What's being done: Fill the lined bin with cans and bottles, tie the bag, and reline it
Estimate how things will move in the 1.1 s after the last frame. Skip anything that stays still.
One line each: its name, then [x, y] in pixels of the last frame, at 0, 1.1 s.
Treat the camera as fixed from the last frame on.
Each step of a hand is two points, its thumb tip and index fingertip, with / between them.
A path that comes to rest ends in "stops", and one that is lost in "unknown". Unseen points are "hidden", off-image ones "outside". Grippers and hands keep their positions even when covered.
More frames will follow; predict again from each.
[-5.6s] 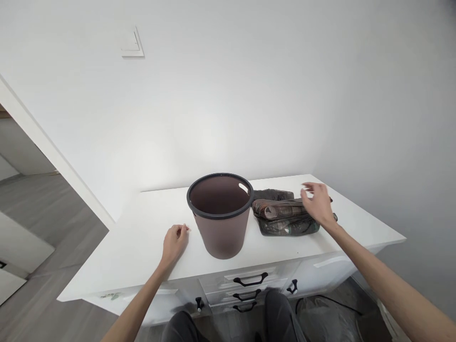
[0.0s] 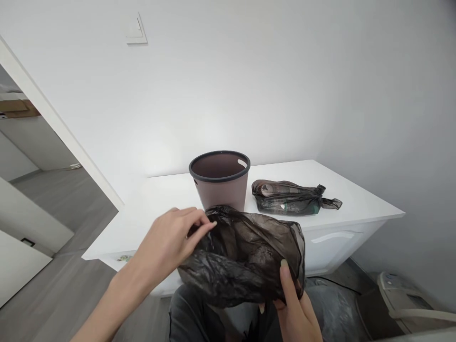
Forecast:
empty black bin liner: [244, 256] [221, 259]
left hand: [217, 231]/[208, 236] [198, 231]/[204, 212]
right hand: [268, 279]/[275, 258] [261, 287]/[264, 257]

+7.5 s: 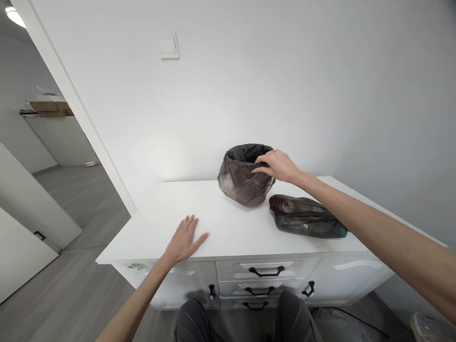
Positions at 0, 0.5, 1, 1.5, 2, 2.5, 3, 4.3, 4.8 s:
mauve plastic waste bin: [248, 177] [284, 174] [290, 175] [297, 177] stops
empty black bin liner: [245, 172] [281, 169] [288, 170] [297, 170] stops
translucent black bag of bottles and cans: [306, 217] [306, 217] [306, 217] [306, 217] [306, 217] [306, 217] [306, 217] [246, 221] [223, 217]
left hand: [206, 236]/[200, 219] [204, 233]/[199, 221] [204, 233]/[199, 220] [205, 231]/[199, 218] [204, 229]/[200, 218] [203, 229]/[199, 218] [203, 230]/[199, 219] [202, 230]/[199, 220] [200, 228]/[199, 218]
right hand: [249, 172]/[252, 169] [281, 162]/[286, 159] unknown

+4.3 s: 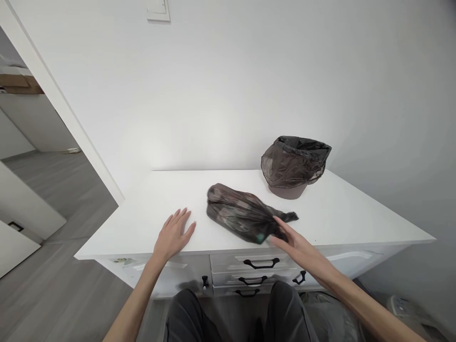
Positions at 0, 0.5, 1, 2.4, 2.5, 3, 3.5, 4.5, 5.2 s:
translucent black bag of bottles and cans: [242, 214] [217, 210] [214, 209] [220, 194] [219, 194] [222, 197] [221, 198] [220, 197] [220, 204]
left hand: [195, 224]/[192, 213] [192, 221]/[191, 210] [206, 232]/[191, 202] [189, 206]/[187, 209] [189, 209]/[184, 208] [222, 227]/[227, 225] [216, 219]/[217, 212] [207, 220]/[199, 195] [207, 224]/[197, 216]
right hand: [272, 239]/[271, 218] [261, 217]/[254, 213] [247, 223]/[240, 215] [265, 204]/[266, 209] [266, 204]/[266, 208] [264, 205]/[264, 210] stops

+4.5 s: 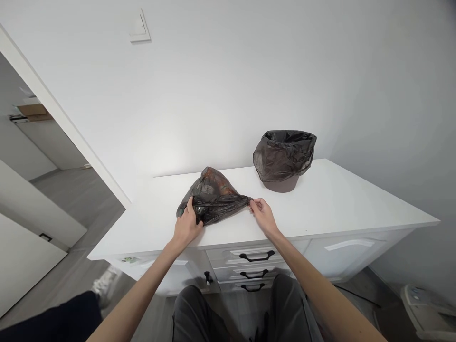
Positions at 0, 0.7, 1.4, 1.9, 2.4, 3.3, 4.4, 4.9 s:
translucent black bag of bottles and cans: [212, 198] [211, 204] [214, 211] [204, 211] [203, 214] [203, 208] [203, 215] [202, 217]
clear plastic bottle with teal cap: hidden [198, 208] [161, 197] [149, 196] [139, 194] stops
clear plastic bottle with teal cap: hidden hidden [202, 205] [202, 205] [202, 205] [200, 196] [183, 192] [111, 216]
left hand: [199, 220]/[191, 198] [197, 223]/[189, 217] [133, 188]/[124, 182] unknown

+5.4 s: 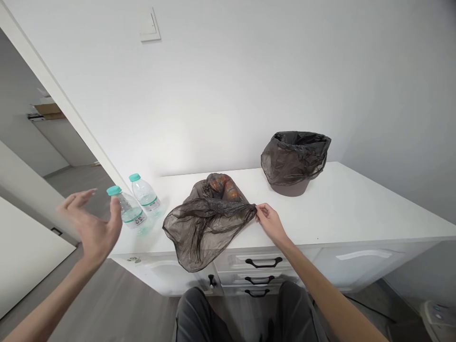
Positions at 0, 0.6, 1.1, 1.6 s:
translucent black bag of bottles and cans: [209, 219] [212, 215] [221, 210] [215, 215]
orange soda can: [231, 189] [232, 193] [233, 194] [165, 225]
right hand: [255, 206]/[255, 212] [260, 202]/[259, 207] [265, 197]/[264, 205] [262, 201]/[262, 208]

